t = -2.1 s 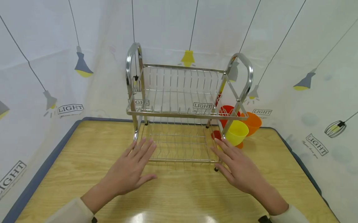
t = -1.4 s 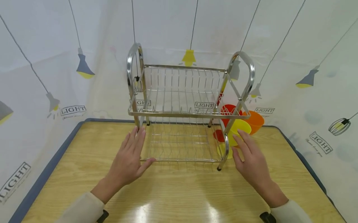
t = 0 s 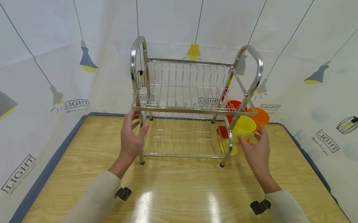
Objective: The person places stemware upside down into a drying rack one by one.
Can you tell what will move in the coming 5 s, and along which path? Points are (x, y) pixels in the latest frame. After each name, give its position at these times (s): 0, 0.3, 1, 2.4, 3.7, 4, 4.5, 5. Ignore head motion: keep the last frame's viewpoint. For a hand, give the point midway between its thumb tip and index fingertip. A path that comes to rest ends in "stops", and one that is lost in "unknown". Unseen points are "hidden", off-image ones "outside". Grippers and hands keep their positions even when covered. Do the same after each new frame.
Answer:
yellow plastic goblet: (241, 131) (241, 131) (240, 131) (248, 131) (245, 137) (243, 137) (235, 137) (225, 137)
right hand: (246, 129) (243, 129) (241, 129) (250, 129) (248, 131) (245, 131) (238, 130) (228, 131)

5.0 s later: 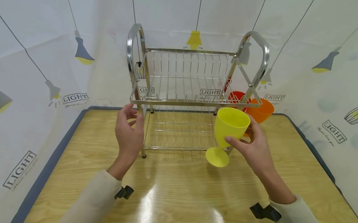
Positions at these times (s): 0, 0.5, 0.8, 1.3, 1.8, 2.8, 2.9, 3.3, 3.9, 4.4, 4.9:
yellow plastic goblet: (228, 131) (223, 131) (220, 130) (213, 131) (209, 130) (195, 136) (194, 137) (192, 140) (193, 141) (190, 138) (190, 136)
left hand: (140, 110) (149, 114) (152, 111) (162, 112) (170, 116) (181, 123) (182, 123) (185, 127) (186, 129) (184, 130) (182, 132)
right hand: (231, 124) (226, 125) (224, 127) (218, 129) (210, 129) (198, 138) (197, 139) (197, 143) (202, 139) (204, 140) (199, 140)

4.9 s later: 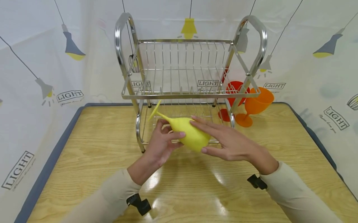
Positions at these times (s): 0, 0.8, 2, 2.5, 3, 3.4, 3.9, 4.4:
yellow plastic goblet: (187, 130) (186, 132) (198, 135) (201, 133) (208, 130) (209, 129) (213, 131) (216, 126)
left hand: (179, 126) (187, 131) (193, 134) (180, 127) (154, 113) (144, 108) (139, 104) (138, 101)
right hand: (196, 134) (193, 133) (197, 130) (199, 130) (208, 131) (208, 135) (212, 135) (217, 123)

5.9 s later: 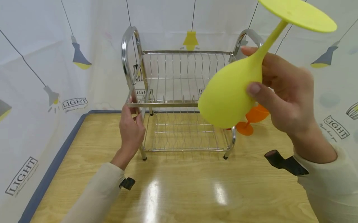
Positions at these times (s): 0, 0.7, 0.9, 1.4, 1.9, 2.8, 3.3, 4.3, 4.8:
yellow plastic goblet: (238, 81) (240, 55) (236, 57) (230, 61) (223, 67) (220, 73) stops
right hand: (246, 72) (238, 49) (233, 52) (227, 53) (223, 59) (219, 65) (219, 65) (234, 65) (243, 69)

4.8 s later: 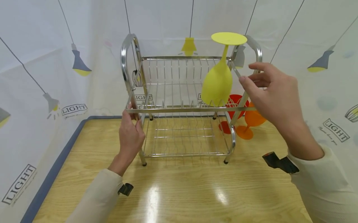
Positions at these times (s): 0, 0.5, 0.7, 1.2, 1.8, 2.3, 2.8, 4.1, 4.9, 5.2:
right hand: (242, 74) (254, 79) (255, 83) (252, 90) (258, 96) (261, 102) (264, 104) (262, 109) stops

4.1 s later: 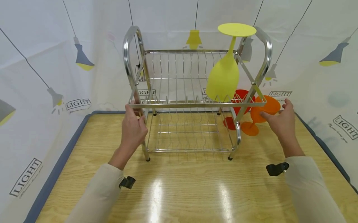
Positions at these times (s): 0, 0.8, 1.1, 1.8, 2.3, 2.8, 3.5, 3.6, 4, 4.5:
orange plastic goblet: (262, 113) (262, 112) (265, 111) (271, 109) (269, 110) (269, 111) (265, 115) (265, 116) (263, 119) (260, 123)
right hand: (269, 105) (264, 107) (267, 106) (273, 104) (272, 104) (271, 104) (268, 108) (268, 108) (266, 111) (263, 114)

